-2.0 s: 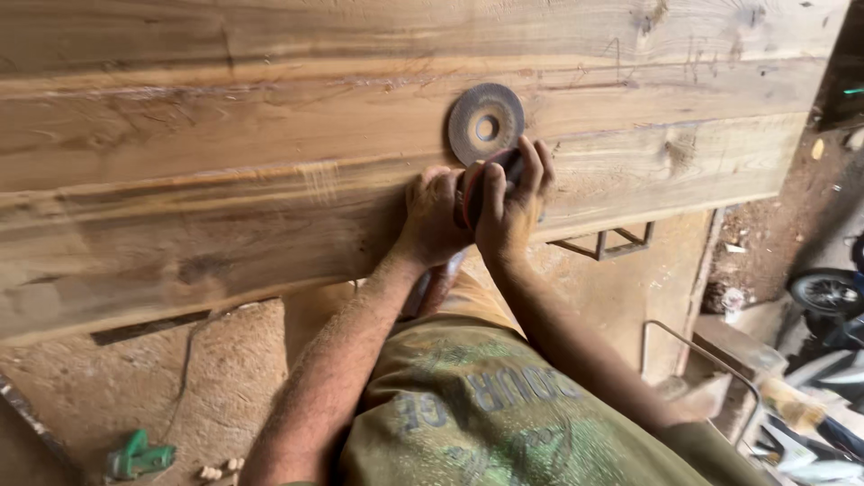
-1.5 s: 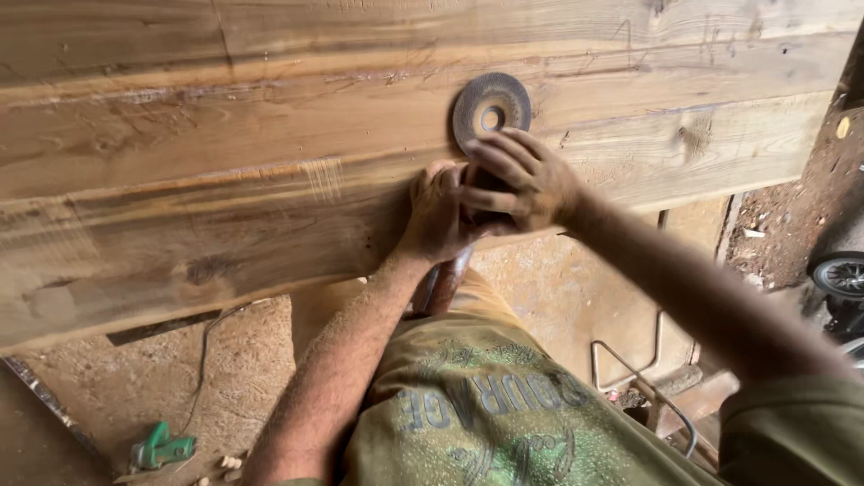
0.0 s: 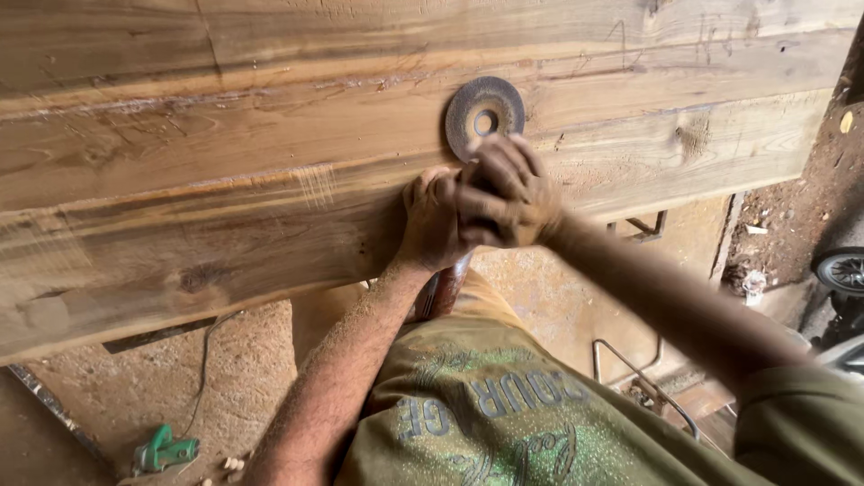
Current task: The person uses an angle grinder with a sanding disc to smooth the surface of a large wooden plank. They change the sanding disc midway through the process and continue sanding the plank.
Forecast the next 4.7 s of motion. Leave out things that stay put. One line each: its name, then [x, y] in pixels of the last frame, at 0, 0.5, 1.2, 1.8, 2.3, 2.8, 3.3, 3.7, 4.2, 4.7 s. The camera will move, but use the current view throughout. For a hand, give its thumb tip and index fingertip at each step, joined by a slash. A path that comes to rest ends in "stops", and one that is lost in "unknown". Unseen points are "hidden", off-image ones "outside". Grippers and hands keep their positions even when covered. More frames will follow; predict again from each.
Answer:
left hand: [496, 225]/[466, 179] [502, 236]/[465, 176] [494, 237]/[463, 180] [492, 216]/[468, 184] [499, 225]/[477, 180] [508, 257]/[468, 185] [492, 226]/[468, 182] [498, 232]/[461, 183] [487, 223]/[473, 181] [480, 223]/[475, 181]
right hand: [457, 230]/[447, 184] [478, 253]/[448, 214] [469, 249]/[464, 193] [482, 194]/[517, 141] [455, 237]/[441, 204] [474, 262]/[458, 208] [461, 225]/[469, 168] [536, 196]/[561, 136] [464, 245]/[446, 213] [455, 209]/[460, 169]

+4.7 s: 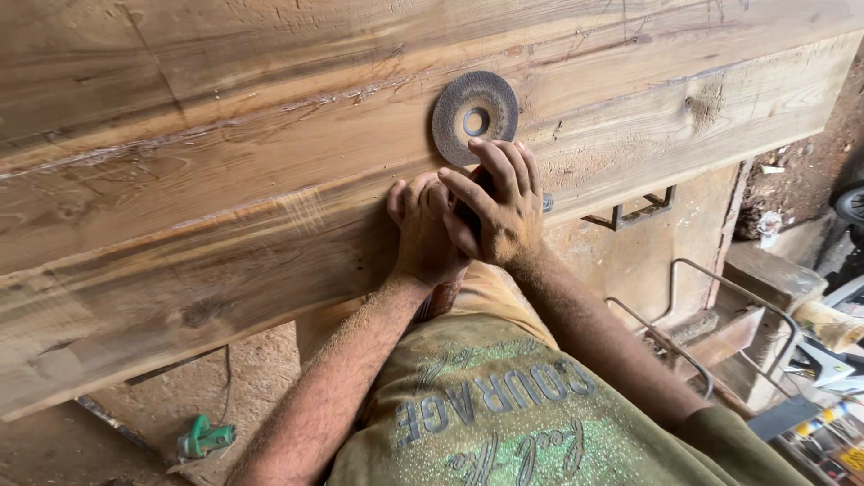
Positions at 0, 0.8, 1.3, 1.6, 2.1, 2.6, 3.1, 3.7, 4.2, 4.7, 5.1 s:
angle grinder with red-backed sanding disc: [459, 240] [460, 244] [462, 241] [468, 258] [463, 227] [466, 228] [460, 241] [472, 207] [475, 217] [520, 287] [708, 411]
worn grey grinding disc: [475, 120] [475, 120] [475, 120] [475, 120] [475, 120] [475, 120] [475, 120] [475, 120] [475, 120] [475, 120] [518, 93]
left hand: [479, 222]/[469, 179] [481, 228]/[464, 181] [475, 222]/[463, 182] [493, 235]/[452, 184] [476, 223]/[456, 179] [475, 222]/[453, 181] [483, 228]/[458, 180] [482, 221]/[454, 174] [472, 219]/[450, 179] [481, 238]/[443, 182] [477, 265]/[428, 209]
right hand: [450, 214]/[450, 173] [451, 248]/[436, 213] [440, 217]/[441, 186] [501, 227]/[503, 180] [453, 249]/[441, 204] [444, 231]/[445, 182] [454, 258]/[438, 200] [445, 248]/[440, 191] [440, 237]/[442, 181] [510, 116]/[533, 67] [526, 111]/[565, 75]

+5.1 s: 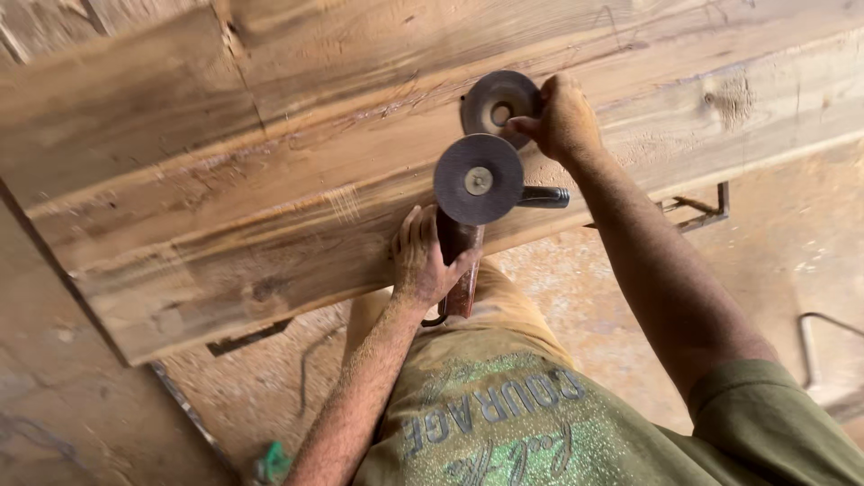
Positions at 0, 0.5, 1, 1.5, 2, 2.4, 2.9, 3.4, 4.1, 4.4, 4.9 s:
angle grinder with red-backed sanding disc: [466, 227] [644, 318] [644, 318] [644, 318] [644, 318] [644, 318] [644, 318] [721, 132] hidden hidden outside
worn grey grinding disc: [501, 111] [689, 304] [482, 367] [506, 439] hidden hidden hidden hidden hidden hidden hidden
left hand: [475, 253]/[433, 207] [413, 286]/[387, 246] [345, 297]/[334, 266] [251, 334]/[245, 320] [434, 359]/[428, 338] [495, 347]/[481, 329] [546, 237]/[519, 212] [569, 146]/[531, 105] [707, 467]/[709, 396] outside/[670, 445] [579, 288]/[563, 263]
right hand: [514, 125]/[546, 93] [706, 314]/[696, 304] [493, 379]/[489, 378] [518, 448]/[513, 449] [554, 485]/outside [589, 418]/[573, 425] unknown

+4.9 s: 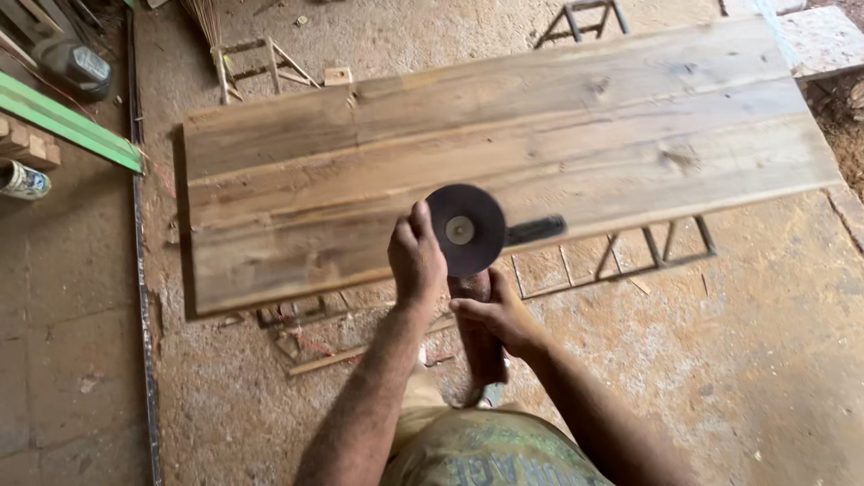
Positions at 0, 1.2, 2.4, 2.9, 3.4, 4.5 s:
angle grinder with red-backed sanding disc: [470, 281] [421, 194] [435, 221] [442, 222] [497, 164] [601, 201]
left hand: [419, 202]/[430, 216] [397, 168]/[405, 189] [394, 193]/[414, 207] [397, 241]/[402, 248] [496, 298]/[495, 292] [571, 302]/[538, 297]
right hand: [460, 304]/[468, 274] [417, 175]/[426, 179] [448, 175]/[453, 184] [454, 266]/[475, 237] [491, 208]/[476, 199] [578, 226]/[597, 210]

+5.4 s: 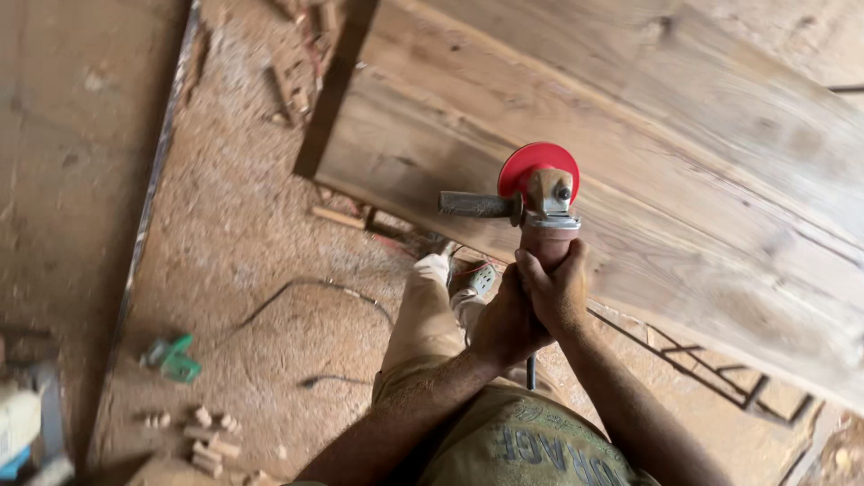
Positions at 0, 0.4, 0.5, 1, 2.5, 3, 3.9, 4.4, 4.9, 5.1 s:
angle grinder with red-backed sanding disc: [547, 223] [518, 211] [518, 208] [521, 198] [565, 201] [460, 173] [560, 234] [441, 182] [397, 202] [394, 228]
left hand: [568, 318]/[529, 259] [556, 303]/[514, 250] [556, 304]/[510, 249] [558, 297]/[518, 239] [575, 292]/[547, 243] [513, 266]/[461, 220] [552, 326]/[526, 284] [492, 268]/[450, 234] [480, 273]/[417, 250] [478, 288]/[420, 269]
right hand: [524, 252]/[562, 241] [502, 244]/[538, 226] [501, 242]/[537, 224] [501, 232]/[538, 213] [543, 227]/[576, 220] [448, 211]/[484, 187] [541, 253]/[571, 243] [440, 216]/[476, 187] [406, 235]/[426, 199] [409, 260]/[428, 222]

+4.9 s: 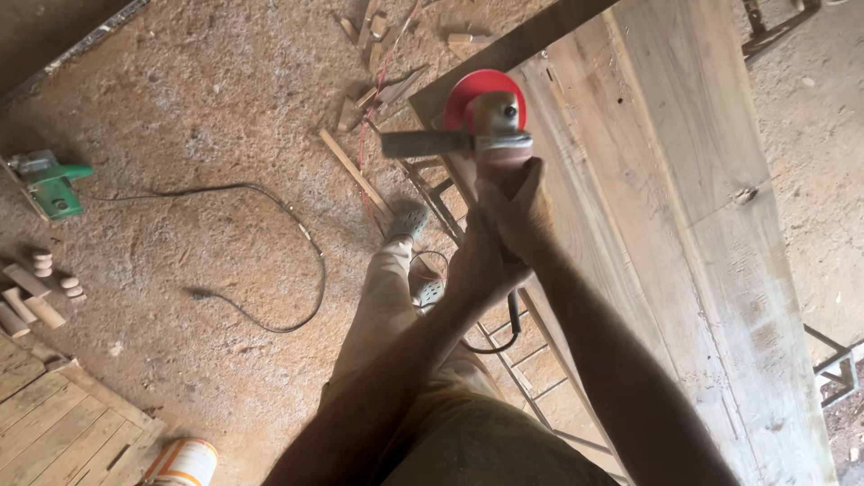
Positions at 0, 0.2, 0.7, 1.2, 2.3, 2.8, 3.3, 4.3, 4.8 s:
angle grinder with red-backed sanding disc: [499, 146] [479, 168] [533, 155] [537, 134] [516, 159] [596, 259] [597, 280] [629, 278] [635, 282]
left hand: [539, 258]/[490, 202] [532, 271]/[481, 221] [558, 265]/[512, 212] [584, 240]/[523, 183] [558, 268]/[500, 201] [579, 350]/[564, 289] [551, 359]/[552, 306] [590, 355]/[595, 299] [581, 351]/[583, 300]
right hand: [484, 182]/[517, 162] [468, 207]/[502, 184] [512, 193]/[551, 173] [520, 175]/[559, 146] [497, 198]/[536, 173] [566, 276]/[593, 278] [565, 293]/[586, 298] [595, 285]/[611, 299] [604, 288]/[618, 298]

